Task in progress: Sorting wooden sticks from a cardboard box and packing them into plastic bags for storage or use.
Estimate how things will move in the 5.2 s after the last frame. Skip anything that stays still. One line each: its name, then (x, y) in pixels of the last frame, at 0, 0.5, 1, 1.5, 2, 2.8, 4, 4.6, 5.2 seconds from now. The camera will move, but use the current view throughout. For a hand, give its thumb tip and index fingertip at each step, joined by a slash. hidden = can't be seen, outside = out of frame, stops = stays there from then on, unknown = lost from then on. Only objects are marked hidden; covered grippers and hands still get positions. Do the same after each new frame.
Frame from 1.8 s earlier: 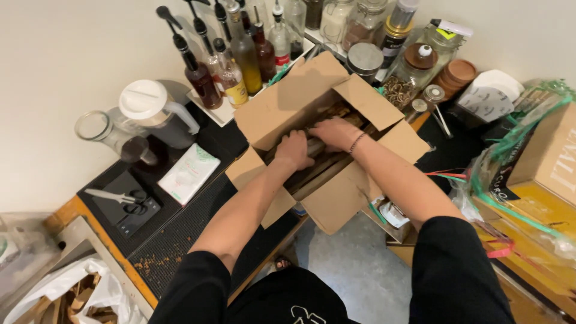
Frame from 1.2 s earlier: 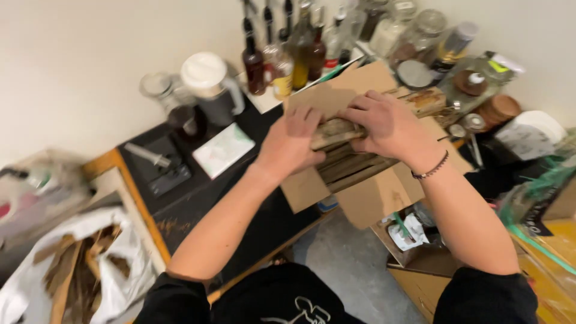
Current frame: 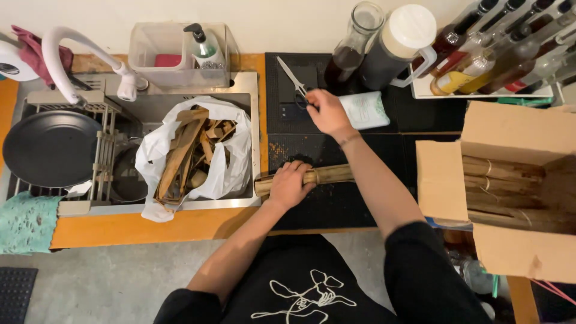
leaf-wrapped brown stick bundle: (311, 178) (307, 171) (309, 171) (310, 177) (312, 178) (306, 178) (304, 171) (308, 160) (316, 161)
black-handled scissors: (300, 88) (297, 89) (326, 175) (346, 210) (341, 202) (299, 102) stops
thin tan string tie: (317, 176) (315, 171) (313, 174) (312, 177) (311, 178) (311, 177) (288, 177) (237, 159) (193, 143)
left hand: (313, 186)/(309, 168) (302, 183)/(308, 164) (303, 181)/(302, 161) (307, 188)/(309, 171) (309, 190)/(311, 173) (307, 194)/(306, 183) (287, 184)/(281, 180) (187, 159)/(190, 161) (247, 167)/(248, 159)
right hand: (308, 107)/(307, 97) (302, 100)/(308, 84) (332, 188)/(324, 176) (349, 220)/(347, 214) (344, 215)/(343, 206) (304, 116)/(312, 107) (315, 183)/(314, 170) (314, 177)/(320, 157) (332, 183)/(333, 163)

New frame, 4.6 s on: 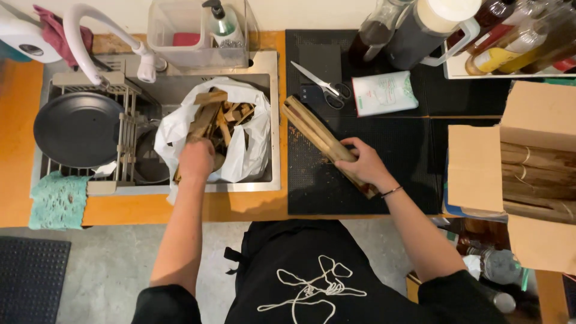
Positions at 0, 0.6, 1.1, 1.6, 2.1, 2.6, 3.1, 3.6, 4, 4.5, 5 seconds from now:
leaf-wrapped brown stick bundle: (330, 147) (339, 148) (351, 146) stops
thin tan string tie: (259, 147) (215, 132) stops
small clear plastic bag: hidden hidden hidden hidden hidden (404, 78) (351, 135) (325, 147) (297, 146) (286, 163) (305, 169)
left hand: (207, 147)/(210, 148) (268, 155)/(270, 147) (322, 148)/(324, 140) (368, 111)/(378, 81) (369, 106)/(378, 84) (371, 110)/(377, 86) (316, 100)/(346, 110) (309, 140)/(308, 142) (296, 148)/(296, 154) (261, 139)/(268, 147) (286, 141)/(291, 149)
right hand: (337, 164)/(342, 143) (355, 170)/(357, 149) (378, 96)/(380, 91) (377, 95)/(379, 93) (378, 93)/(380, 89) (431, 71)/(426, 73) (385, 108)/(382, 113) (353, 138)/(358, 141) (307, 161)/(306, 151) (303, 160)/(298, 153) (310, 173)/(310, 170)

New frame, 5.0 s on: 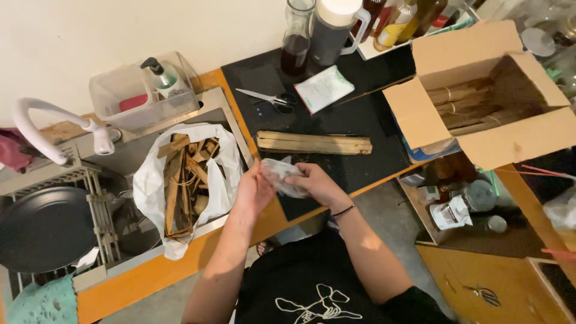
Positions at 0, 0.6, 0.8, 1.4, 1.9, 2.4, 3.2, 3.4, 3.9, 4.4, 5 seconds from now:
leaf-wrapped brown stick bundle: (314, 143) (314, 143) (318, 145) (324, 143) (332, 154) (331, 157) (330, 155) stops
small clear plastic bag: (283, 177) (299, 168) (280, 174) (277, 174) (280, 183) (285, 183) (284, 183) (284, 184) (289, 180) (287, 189) (286, 200)
left hand: (257, 158)/(264, 163) (285, 167)/(289, 166) (267, 172)/(267, 169) (264, 169)/(266, 167) (276, 170)/(271, 177) (287, 180)/(271, 159) (287, 181)/(267, 157) (288, 184)/(277, 163) (296, 177)/(278, 157) (280, 171)/(272, 169) (285, 183)/(277, 185)
right hand: (289, 179)/(288, 177) (308, 158)/(302, 153) (319, 149)/(316, 130) (334, 151)/(328, 135) (333, 143)/(332, 134) (310, 150)/(314, 145) (320, 157)/(317, 146) (319, 146)/(320, 138) (314, 150)/(317, 145) (322, 169)/(318, 142) (322, 163)/(313, 142)

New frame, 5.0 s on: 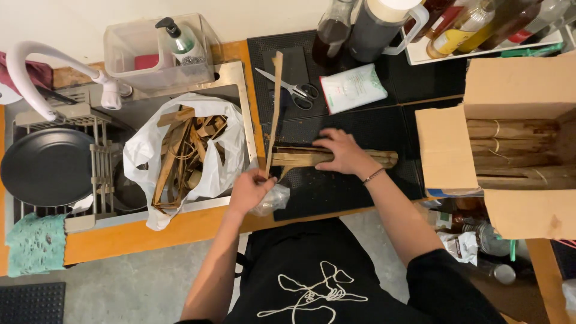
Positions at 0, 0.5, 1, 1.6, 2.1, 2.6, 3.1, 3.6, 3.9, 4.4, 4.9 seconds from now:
leaf-wrapped brown stick bundle: (333, 158) (333, 141) (335, 139) (331, 136) (332, 136) (327, 145) (334, 143) (334, 143) (332, 143) (323, 140) (327, 142)
small clear plastic bag: (272, 198) (284, 191) (284, 156) (272, 172) (272, 170) (275, 166) (279, 159) (275, 105) (277, 137) (264, 171) (272, 175)
left hand: (274, 180)/(266, 180) (283, 168)/(279, 172) (266, 126)/(272, 134) (280, 156)/(266, 123) (283, 150)/(270, 125) (279, 149)/(275, 135) (285, 147)/(282, 137) (310, 116)/(307, 107) (295, 132)/(282, 115) (270, 160)/(260, 150) (275, 146)/(266, 136)
right hand: (318, 168)/(315, 143) (332, 187)/(333, 155) (340, 155)/(342, 134) (427, 86)/(429, 77) (445, 80)/(453, 77) (376, 123)/(377, 118) (389, 140)/(384, 128) (347, 142)/(360, 124) (388, 112)/(390, 116) (364, 117)/(392, 94) (323, 149)/(322, 137)

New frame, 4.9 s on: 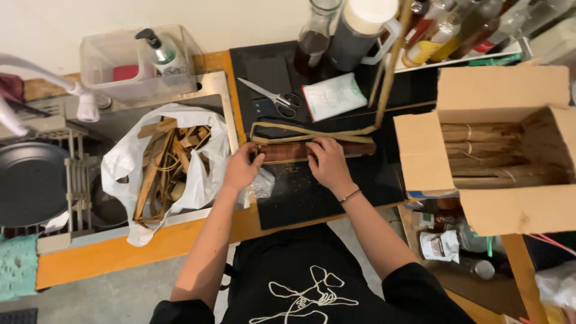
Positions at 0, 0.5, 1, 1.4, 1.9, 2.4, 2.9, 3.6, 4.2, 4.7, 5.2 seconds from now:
leaf-wrapped brown stick bundle: (314, 150) (311, 155) (312, 155) (316, 154) (316, 154) (314, 152) (316, 150) (317, 162) (315, 166) (320, 179) (322, 180)
small clear plastic bag: (260, 184) (258, 186) (259, 186) (260, 186) (260, 185) (262, 185) (261, 186) (257, 196) (257, 201) (256, 212) (258, 213)
left hand: (263, 156)/(254, 145) (262, 161)/(253, 148) (257, 163)/(255, 147) (257, 163)/(255, 148) (256, 162)/(253, 150) (260, 162)/(258, 152) (258, 161)/(253, 145) (257, 177)/(259, 160) (259, 183)/(262, 166) (271, 199)/(263, 171) (270, 199)/(264, 168)
right hand: (310, 158)/(309, 146) (339, 144)/(344, 125) (366, 137)/(369, 133) (375, 139)/(380, 144) (384, 146)/(393, 147) (350, 151)/(350, 145) (376, 159)/(383, 148) (386, 144)/(391, 142) (373, 156)/(376, 150) (367, 176)/(377, 157) (366, 190)/(373, 165)

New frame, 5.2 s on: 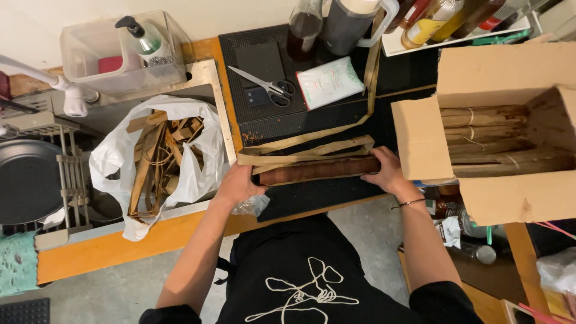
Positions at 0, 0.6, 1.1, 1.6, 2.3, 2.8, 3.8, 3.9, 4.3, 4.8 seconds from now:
leaf-wrapped brown stick bundle: (318, 170) (314, 163) (310, 150) (309, 150) (305, 150) (306, 148) (311, 142) stops
small clear plastic bag: (253, 204) (249, 200) (254, 185) (255, 176) stops
left hand: (264, 190)/(257, 159) (260, 182)/(250, 157) (260, 169)/(256, 146) (257, 152)/(254, 138) (256, 145)/(249, 147) (258, 147)/(249, 149) (256, 159)/(254, 139) (257, 159)/(254, 136) (255, 169)/(256, 136) (256, 166)/(257, 134)
right hand: (363, 178)/(370, 153) (360, 172)/(362, 145) (361, 148)/(365, 135) (356, 155)/(364, 138) (335, 149)/(345, 137) (340, 131)/(352, 136) (290, 160)/(296, 135) (283, 164)/(289, 138) (269, 157)/(273, 135) (260, 155)/(271, 138)

